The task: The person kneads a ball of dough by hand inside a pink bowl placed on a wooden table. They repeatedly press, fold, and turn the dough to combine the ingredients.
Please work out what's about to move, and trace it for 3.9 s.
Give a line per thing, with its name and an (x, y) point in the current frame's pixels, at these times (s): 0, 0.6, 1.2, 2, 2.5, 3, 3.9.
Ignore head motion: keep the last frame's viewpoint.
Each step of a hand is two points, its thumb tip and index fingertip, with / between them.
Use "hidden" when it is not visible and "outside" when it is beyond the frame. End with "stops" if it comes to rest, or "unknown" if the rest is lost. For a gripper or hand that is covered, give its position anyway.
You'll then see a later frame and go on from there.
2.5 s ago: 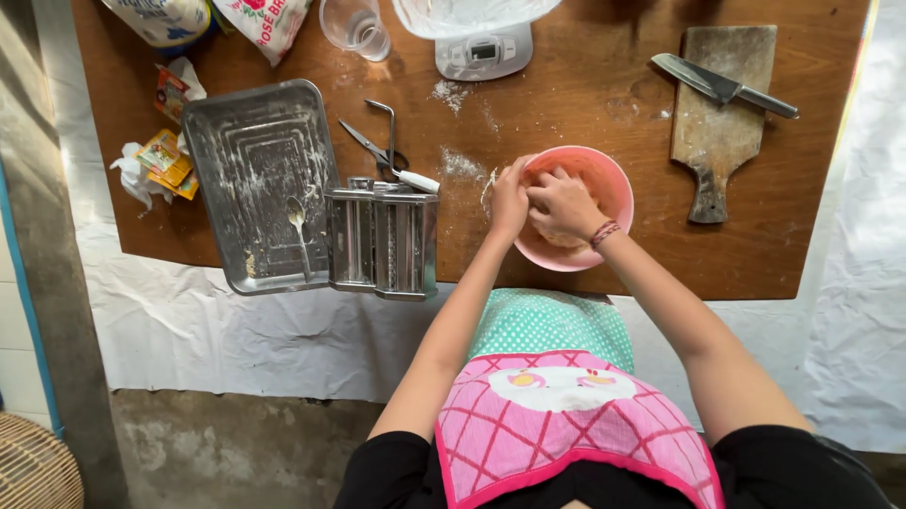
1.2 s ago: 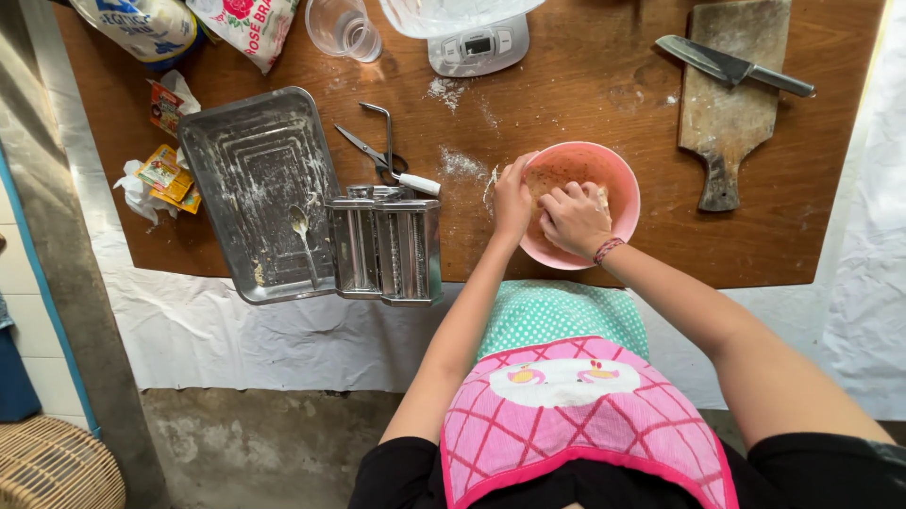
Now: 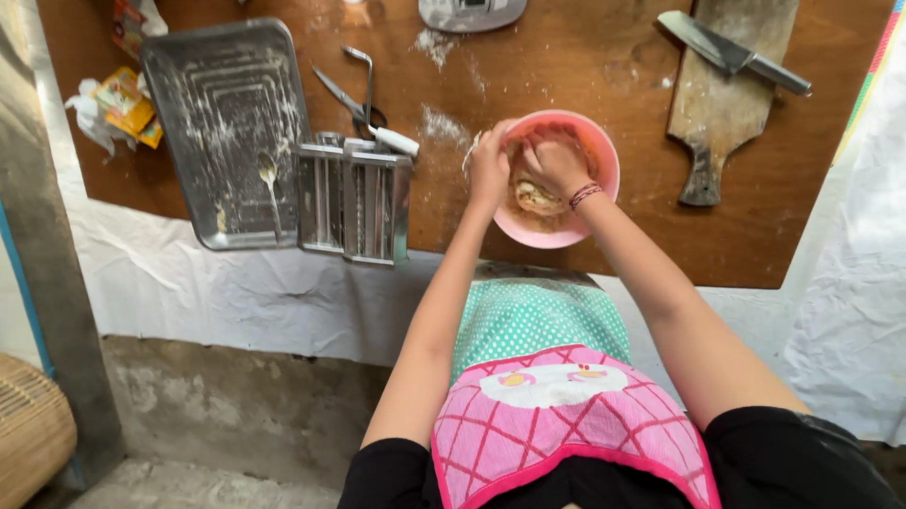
pale dough ball: (539, 191) (559, 195) (558, 179) (531, 185) (540, 180) (542, 181) (550, 200)
left hand: (499, 153)/(517, 119) (507, 142)/(529, 114) (503, 146)/(527, 115) (512, 125)/(520, 131) (499, 132)/(507, 129) (502, 137)/(507, 131) (512, 137)/(516, 127)
right hand: (526, 152)/(530, 149) (562, 205)/(562, 182) (554, 153)/(564, 164) (531, 152)/(538, 142) (502, 151)/(506, 141) (501, 146)/(507, 143) (523, 204)/(535, 197)

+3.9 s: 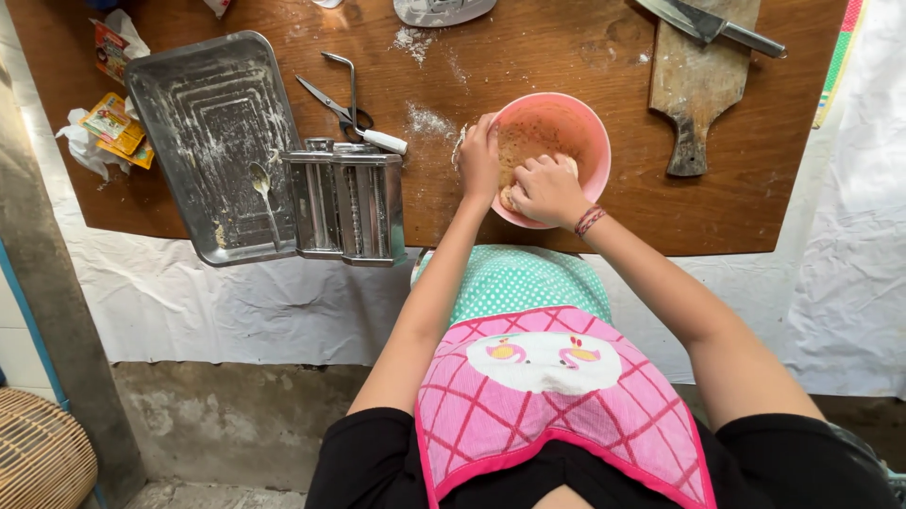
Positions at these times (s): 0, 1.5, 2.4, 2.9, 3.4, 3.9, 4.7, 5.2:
pale dough ball: (539, 184) (528, 166) (549, 172) (547, 165) (545, 165) (545, 163) (545, 152) (539, 155)
left hand: (496, 124)/(499, 114) (500, 119)/(505, 111) (567, 174)/(556, 122) (534, 171)/(547, 134) (531, 148)/(535, 147) (535, 127)/(526, 148) (528, 162)/(521, 144) (530, 141)/(524, 142)
right hand: (513, 190)/(524, 182) (532, 141)/(548, 143) (545, 148)/(555, 156) (563, 128)/(564, 151) (549, 155)/(550, 133) (565, 125)/(573, 150) (529, 162)/(539, 120) (535, 138)/(547, 134)

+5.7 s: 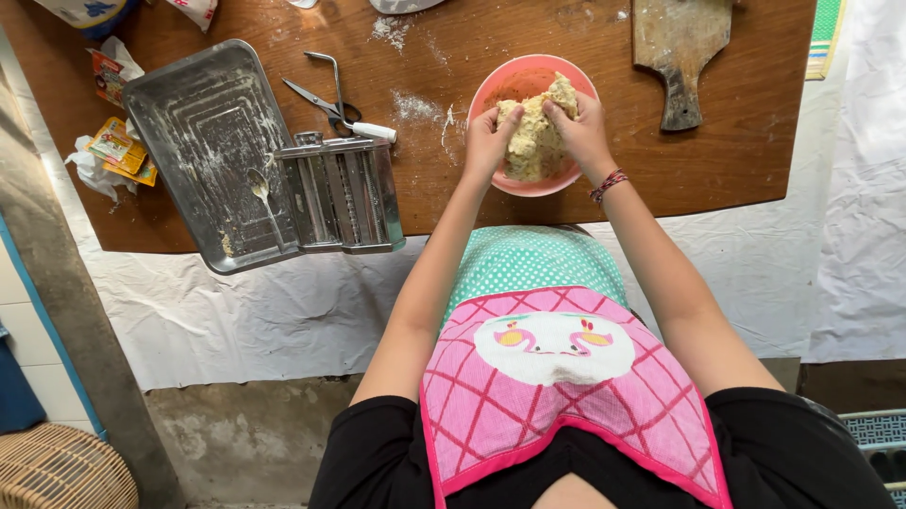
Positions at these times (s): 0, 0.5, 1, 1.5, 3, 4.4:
pale dough ball: (535, 130) (536, 117) (532, 125) (533, 123) (544, 135) (546, 146)
left hand: (523, 108)/(497, 134) (522, 138)/(507, 110) (511, 108)/(504, 128) (510, 104)/(504, 129) (476, 107)/(486, 95) (488, 123)/(476, 101)
right hand: (542, 101)/(545, 104) (543, 92)/(544, 88) (544, 94)/(545, 87) (549, 92)/(551, 90) (502, 127)/(491, 107) (497, 146)/(498, 124)

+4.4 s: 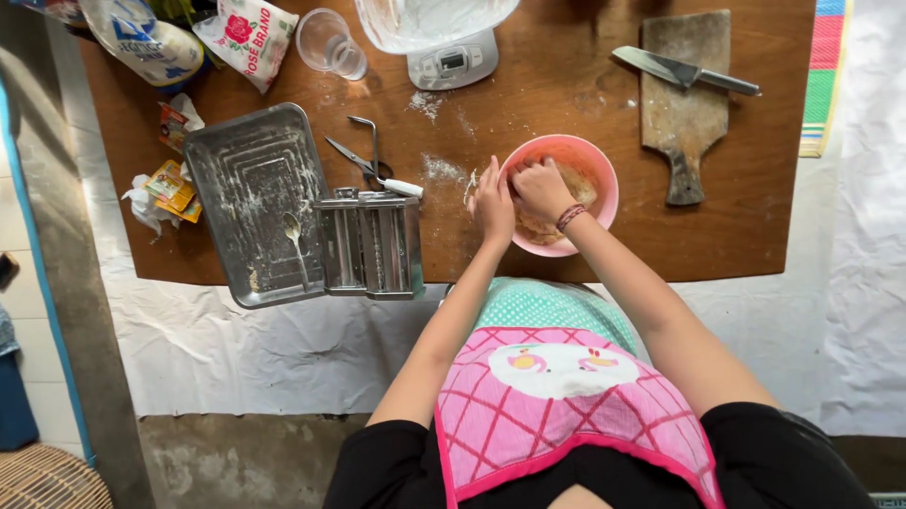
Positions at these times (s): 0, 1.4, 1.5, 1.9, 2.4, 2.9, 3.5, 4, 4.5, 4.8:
pale dough ball: (556, 198) (559, 197) (558, 194) (555, 194) (552, 208) (555, 197) (542, 215) (548, 211) (544, 198) (558, 204)
left hand: (505, 176)/(495, 155) (507, 169)/(506, 147) (506, 169)/(507, 147) (508, 169)/(509, 149) (520, 171)/(521, 151) stops
right hand: (511, 196)/(513, 176) (540, 216)/(549, 159) (543, 204)/(548, 168) (549, 189)/(546, 177) (564, 186)/(570, 182) (560, 210)/(571, 200) (525, 240)/(541, 199) (528, 220)/(537, 195) (540, 202)/(543, 177) (557, 212)/(583, 162)

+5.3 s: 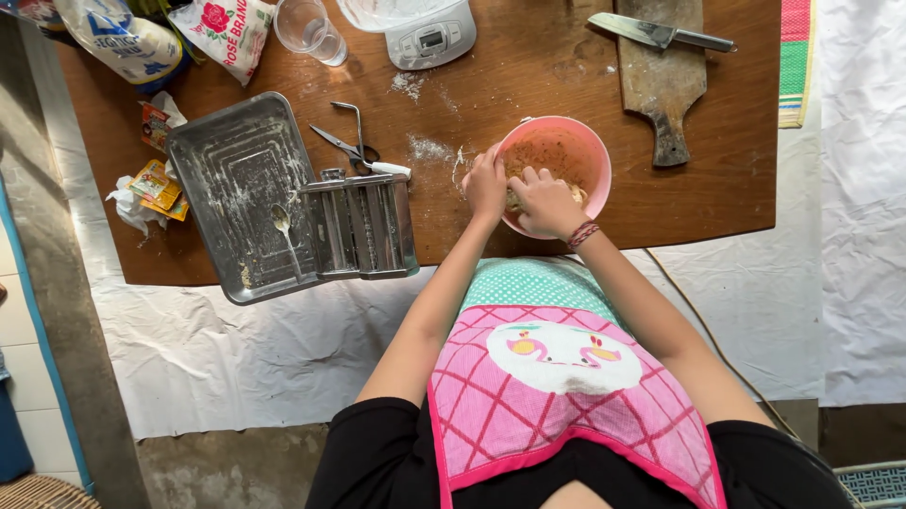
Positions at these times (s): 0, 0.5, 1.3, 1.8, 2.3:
right hand: (525, 218)/(518, 193) (514, 196)/(514, 168) (526, 184)/(533, 180) (517, 190)/(523, 188) (509, 171)/(523, 181)

